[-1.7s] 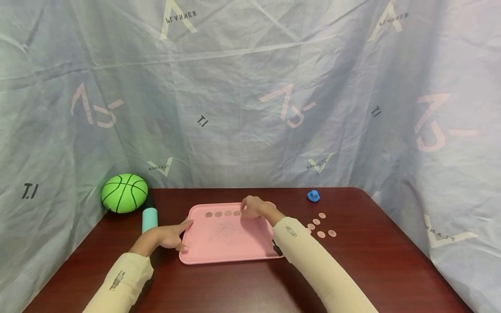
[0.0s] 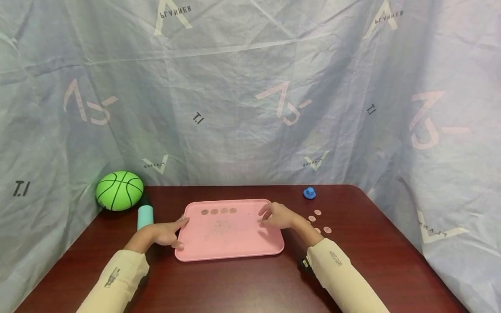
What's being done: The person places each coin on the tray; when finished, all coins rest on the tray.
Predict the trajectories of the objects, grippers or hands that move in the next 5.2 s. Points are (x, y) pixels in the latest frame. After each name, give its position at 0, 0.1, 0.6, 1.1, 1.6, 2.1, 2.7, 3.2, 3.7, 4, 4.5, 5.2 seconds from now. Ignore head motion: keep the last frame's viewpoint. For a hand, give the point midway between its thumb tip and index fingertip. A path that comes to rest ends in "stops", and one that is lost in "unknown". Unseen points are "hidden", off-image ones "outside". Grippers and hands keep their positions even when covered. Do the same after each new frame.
copper coin: (303, 228) (303, 228) (303, 228) (303, 228) (303, 228) (303, 228) (303, 228) (303, 227) (302, 227) (300, 228) (285, 218) (263, 219)
right hand: (262, 220) (263, 221) (268, 223) (272, 227) (281, 221) (302, 222) (305, 229) (306, 229) (304, 230) (303, 230) (287, 219) (266, 220)

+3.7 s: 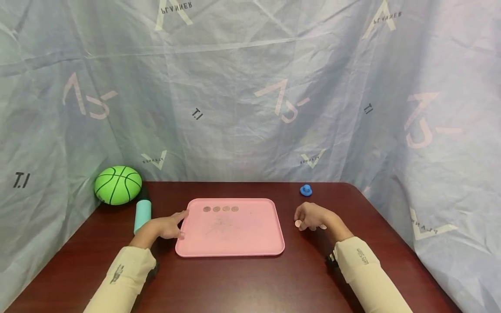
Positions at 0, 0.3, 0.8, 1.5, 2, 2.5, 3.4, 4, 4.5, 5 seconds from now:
copper coin: (298, 223) (296, 224) (282, 214) (260, 215) (254, 214) (251, 212) (245, 209) stops
right hand: (300, 226) (299, 226) (284, 215) (263, 216) (256, 215) (252, 213) stops

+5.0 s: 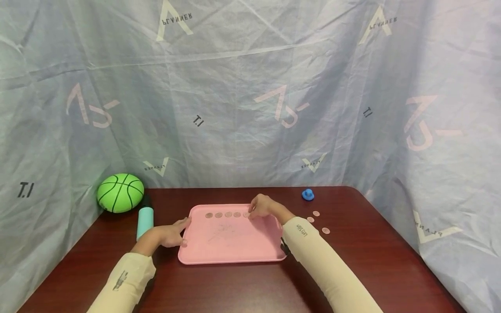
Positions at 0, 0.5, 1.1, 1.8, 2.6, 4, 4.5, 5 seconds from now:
right hand: (252, 215) (264, 209) (277, 209) (285, 215) (303, 224) stops

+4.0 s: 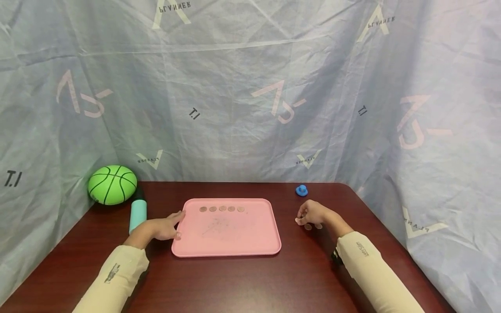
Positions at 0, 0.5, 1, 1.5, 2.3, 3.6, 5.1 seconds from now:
copper coin: (298, 221) (298, 219) (296, 220) (293, 219) (277, 214) (254, 218) (233, 218)
right hand: (300, 221) (300, 221) (299, 221) (295, 221) (280, 215) (257, 219) (237, 218)

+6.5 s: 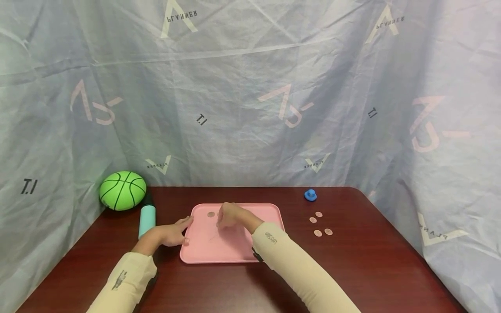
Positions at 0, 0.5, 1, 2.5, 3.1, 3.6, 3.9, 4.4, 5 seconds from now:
right hand: (221, 226) (216, 226) (215, 225) (213, 221) (227, 218) (239, 219) (245, 219) (255, 221) (264, 223)

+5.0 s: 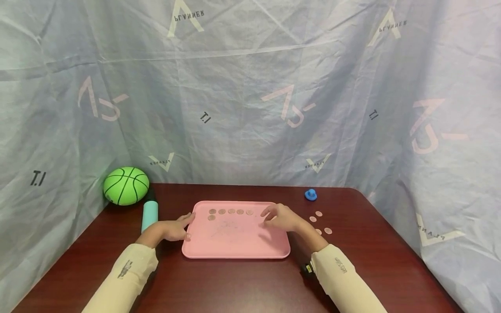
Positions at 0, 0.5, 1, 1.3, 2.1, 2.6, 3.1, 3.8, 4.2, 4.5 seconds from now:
copper coin: (318, 231) (318, 231) (318, 231) (318, 231) (318, 231) (316, 231) (317, 232) (310, 233) (301, 229) (293, 227)
right hand: (265, 221) (276, 220) (300, 222) (309, 226) (318, 233) (318, 233) (318, 233) (312, 235) (304, 232) (296, 229)

